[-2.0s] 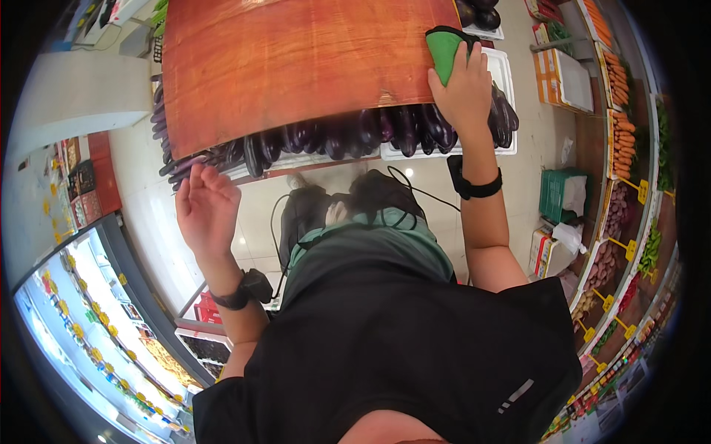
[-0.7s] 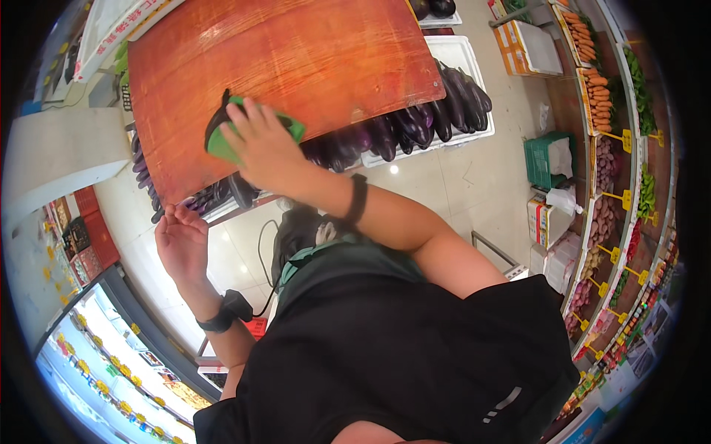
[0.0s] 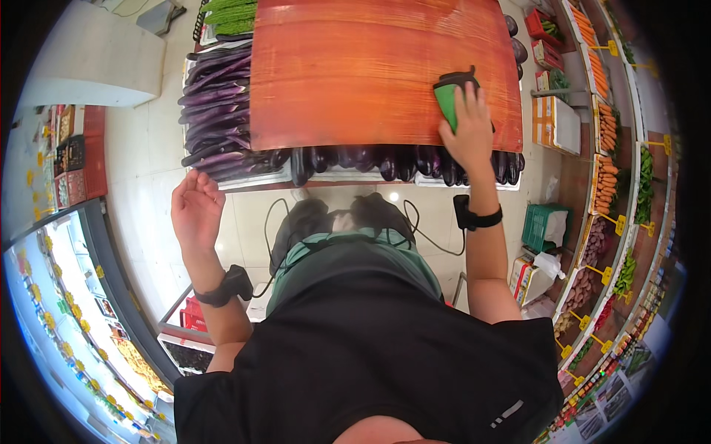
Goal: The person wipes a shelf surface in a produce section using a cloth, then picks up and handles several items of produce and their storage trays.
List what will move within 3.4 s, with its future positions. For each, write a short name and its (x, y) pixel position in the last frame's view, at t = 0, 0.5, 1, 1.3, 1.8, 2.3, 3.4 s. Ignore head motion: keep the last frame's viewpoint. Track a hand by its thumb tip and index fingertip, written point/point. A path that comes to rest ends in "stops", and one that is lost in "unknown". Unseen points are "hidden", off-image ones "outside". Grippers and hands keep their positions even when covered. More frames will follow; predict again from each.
green and black cloth: (453, 98) (402, 96) (302, 116) (285, 109) (261, 79) outside (287, 1)
left hand: (187, 181)/(195, 174) (156, 173)/(163, 167) (166, 161)/(172, 157) (163, 165)/(169, 160) (178, 213)/(188, 207) (177, 216)/(182, 210) (181, 214)/(189, 205)
right hand: (457, 117)/(463, 88) (418, 111)/(434, 78) (314, 144)/(313, 108) (312, 131)/(283, 103) (280, 103)/(262, 80) (274, 3)/outside (305, 16)/(288, 6)

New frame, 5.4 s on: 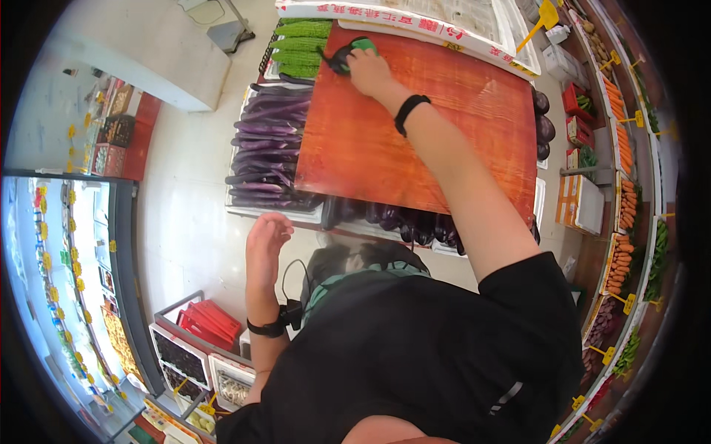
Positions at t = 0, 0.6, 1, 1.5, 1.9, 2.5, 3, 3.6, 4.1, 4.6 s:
green and black cloth: (349, 57) (508, 99) (387, 47) (414, 50) (522, 100) (510, 193) (511, 90) (520, 167) (422, 130) (409, 99)
left hand: (271, 222)/(282, 218) (285, 208)/(296, 208) (258, 209)/(267, 208) (290, 185)/(299, 186) (323, 187)/(331, 189) (305, 169)/(314, 173) (288, 193)/(299, 194) (295, 178)/(305, 180) (233, 179)/(244, 182) (248, 162)/(259, 167)
right hand: (356, 69)/(355, 61) (495, 103)/(505, 92) (380, 59)/(388, 49) (414, 67)/(417, 53) (517, 110)/(524, 101) (512, 218)/(510, 186) (510, 111)/(511, 93) (527, 179)/(537, 158) (418, 146)/(426, 126) (416, 116)/(423, 107)

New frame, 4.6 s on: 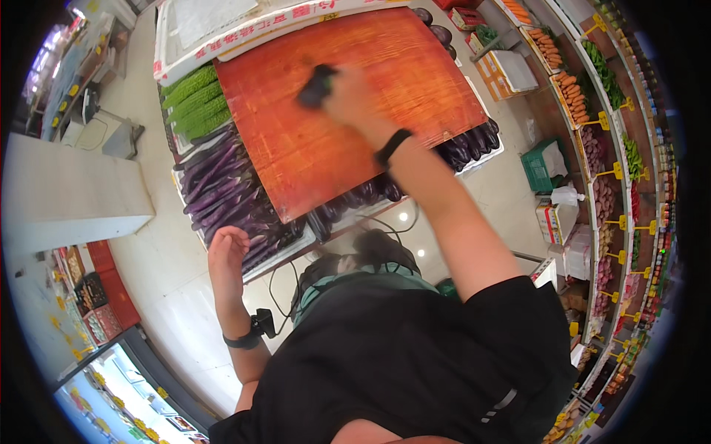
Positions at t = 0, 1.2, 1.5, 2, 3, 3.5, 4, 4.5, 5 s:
green and black cloth: (319, 87) (217, 92) (243, 72) (383, 24) (470, 122) (289, 212) (326, 209) (224, 77) (247, 99)
left hand: (228, 235)/(239, 233) (240, 245)/(247, 239) (265, 234)/(272, 227) (300, 190)/(307, 184) (264, 213)/(273, 207) (223, 253)/(232, 247) (206, 264)/(215, 259) (205, 302)/(211, 294) (210, 315)/(215, 308)
right hand: (334, 97)/(335, 86) (228, 100)/(230, 84) (252, 76)/(255, 65) (386, 29)/(392, 22) (470, 134)/(476, 109) (302, 223)/(288, 206) (342, 205)/(321, 197) (233, 65)/(226, 62) (247, 82)/(245, 79)

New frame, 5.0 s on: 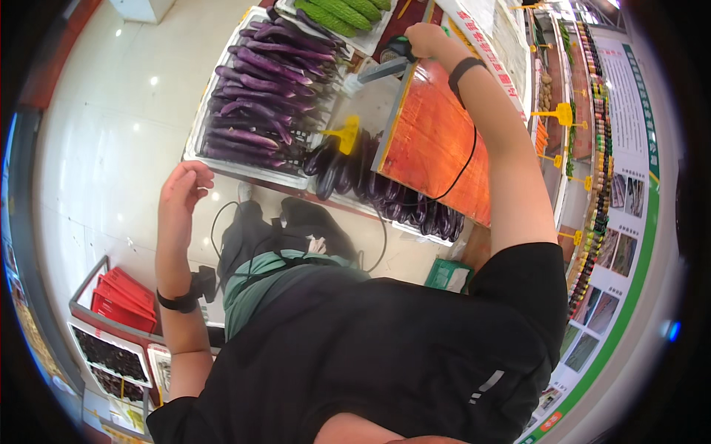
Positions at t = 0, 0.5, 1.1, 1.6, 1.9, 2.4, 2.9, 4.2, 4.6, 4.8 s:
green and black cloth: (400, 51) (398, 50) (369, 124) (384, 122) (364, 179) (368, 192) (424, 204) (437, 217) (464, 237) (470, 211)
left hand: (192, 173)/(206, 171) (176, 189)/(188, 184) (196, 133)/(213, 131) (205, 146)/(219, 148) (228, 131)/(242, 136) (313, 106)/(315, 116) (335, 110)/(331, 120) (430, 181)/(426, 184) (406, 184)/(410, 179) (403, 189)/(410, 184)
right hand: (420, 48)/(417, 42) (416, 42)/(415, 37) (379, 137)/(379, 130) (381, 131)/(382, 127) (378, 197)/(378, 177) (386, 191)/(378, 181) (435, 204)/(430, 194) (444, 219)/(440, 213) (469, 235)/(468, 231) (471, 215)/(471, 211)

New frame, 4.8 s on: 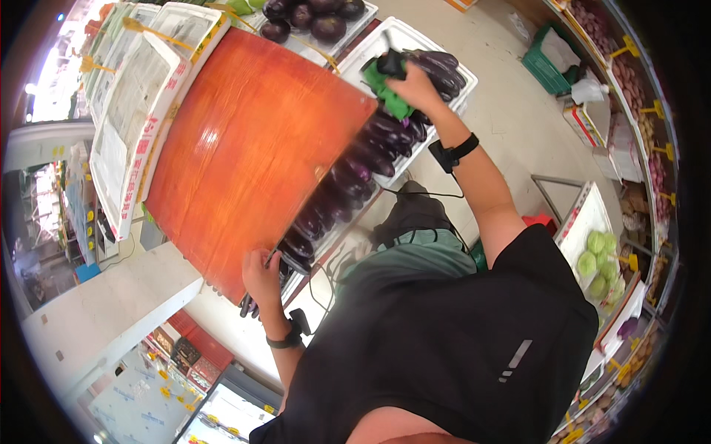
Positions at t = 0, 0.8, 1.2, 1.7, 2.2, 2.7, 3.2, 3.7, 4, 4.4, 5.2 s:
green and black cloth: (388, 80) (301, 73) (322, 82) (253, 47) (300, 66) (392, 115) (435, 116) (445, 122) (467, 166) (472, 187) (483, 136)
white foam tray with red lettering: (136, 118) (136, 118) (136, 118) (136, 118) (136, 118) (136, 118) (136, 118) (136, 118) (128, 128) (135, 118) (169, 225)
left hand: (278, 254)/(268, 255) (289, 248)/(282, 253) (291, 251)/(285, 256) (292, 248)/(286, 254) (291, 247)/(284, 252) (289, 242)/(283, 248) (299, 231)/(296, 230) (150, 221)/(158, 214) (135, 166)/(148, 162) (140, 146)/(152, 140) (207, 292)/(212, 284)
right hand: (390, 82)/(392, 72) (302, 74)/(306, 72) (315, 85)/(317, 81) (238, 48)/(243, 47) (293, 68)/(292, 68) (391, 119)/(381, 115) (429, 107)/(414, 103) (447, 108)/(433, 99) (470, 159)/(461, 143) (479, 183)/(472, 170) (484, 127)/(472, 120)

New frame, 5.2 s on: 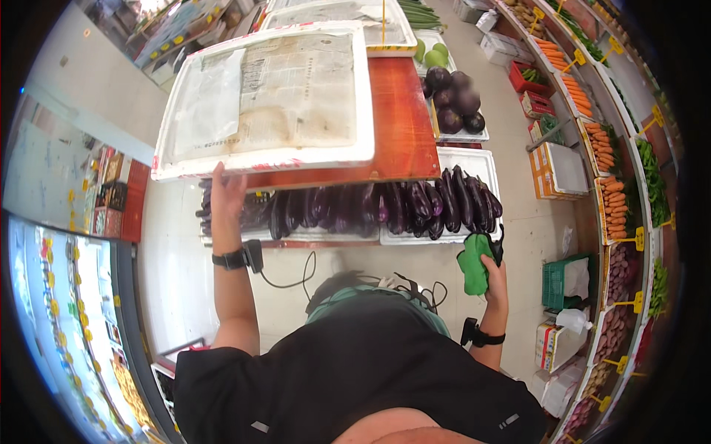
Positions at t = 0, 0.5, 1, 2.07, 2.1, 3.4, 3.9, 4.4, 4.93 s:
green and black cloth: (479, 261) (476, 273) (481, 280) (445, 262) (440, 262) (194, 292) (167, 314) (145, 294) (132, 260)
white foam tray with red lettering: (267, 100) (320, 138) (340, 122) (338, 130) stops
left hand: (222, 163)/(227, 165) (287, 197)/(289, 194) (309, 174)/(318, 178) (305, 249)/(316, 228) (312, 251)/(319, 229) (180, 298)/(196, 282) (155, 320)/(166, 307) (135, 297)/(145, 289) (126, 259)/(135, 257)
right hand: (485, 255)/(481, 247) (482, 269)/(477, 260) (486, 276)/(483, 267) (459, 256)/(449, 250) (454, 253)/(442, 249) (232, 277)/(238, 275) (229, 265)/(227, 263) (189, 237)/(196, 234) (179, 233)/(185, 226)

